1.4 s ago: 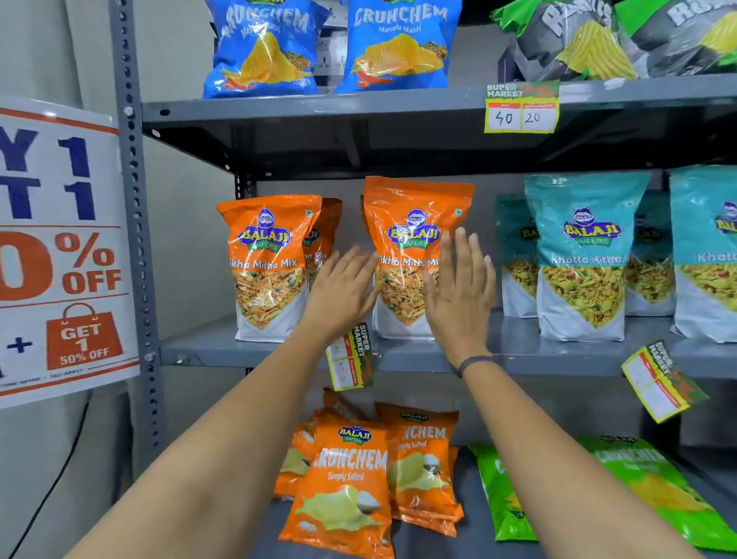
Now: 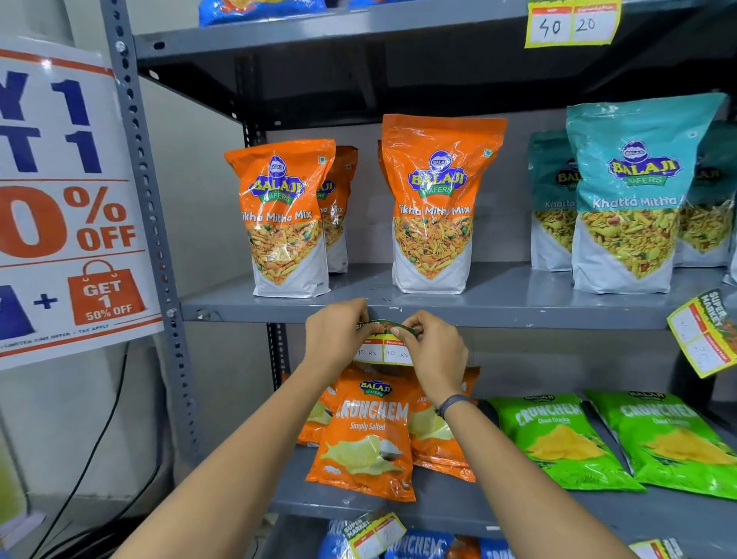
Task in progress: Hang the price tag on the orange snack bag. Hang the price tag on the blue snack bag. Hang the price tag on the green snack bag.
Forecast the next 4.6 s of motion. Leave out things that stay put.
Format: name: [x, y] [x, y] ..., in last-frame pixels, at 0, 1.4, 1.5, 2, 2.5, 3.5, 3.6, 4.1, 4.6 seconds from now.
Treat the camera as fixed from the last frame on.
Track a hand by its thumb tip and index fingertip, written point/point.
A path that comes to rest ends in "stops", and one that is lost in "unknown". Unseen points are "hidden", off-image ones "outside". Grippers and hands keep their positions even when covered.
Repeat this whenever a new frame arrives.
yellow supermarket price tag: [385, 343] [355, 329] stops
yellow supermarket price tag: [707, 332] [700, 335] [689, 339] [698, 337] [697, 355] [682, 333] [673, 337] [673, 337] hidden
yellow supermarket price tag: [659, 550] [659, 550] [659, 550] [659, 550] [659, 550] [659, 550] [659, 550] outside outside
left hand: [380, 322]/[361, 323] [718, 293]/[682, 289] [718, 292]/[680, 295] [704, 287]/[704, 308] [720, 326]/[697, 330] outside/[704, 314] outside/[705, 355] [666, 550]/[644, 526] [659, 532]/[648, 527]
right hand: [395, 322]/[406, 327] outside [727, 332]/[717, 336] [736, 322]/outside outside outside outside outside outside

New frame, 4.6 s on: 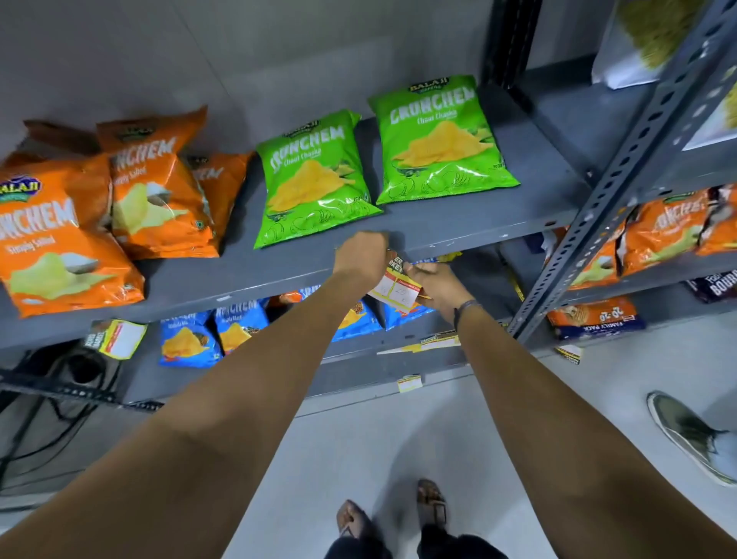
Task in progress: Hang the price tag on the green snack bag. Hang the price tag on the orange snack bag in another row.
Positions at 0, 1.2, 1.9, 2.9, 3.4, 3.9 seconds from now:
yellow supermarket price tag: [116, 338] [116, 338] [116, 338] [102, 348] [99, 347] [103, 338]
left hand: [384, 249]/[381, 245] [383, 259]/[359, 266] [210, 297]/[202, 315] [77, 340]/[64, 352] [84, 335]/[85, 340] [81, 329]/[65, 343]
right hand: [404, 266]/[400, 274] [400, 256]/[419, 259] [288, 287]/[294, 281] [102, 327]/[107, 326] [130, 362]/[100, 351] [111, 319]/[115, 326]

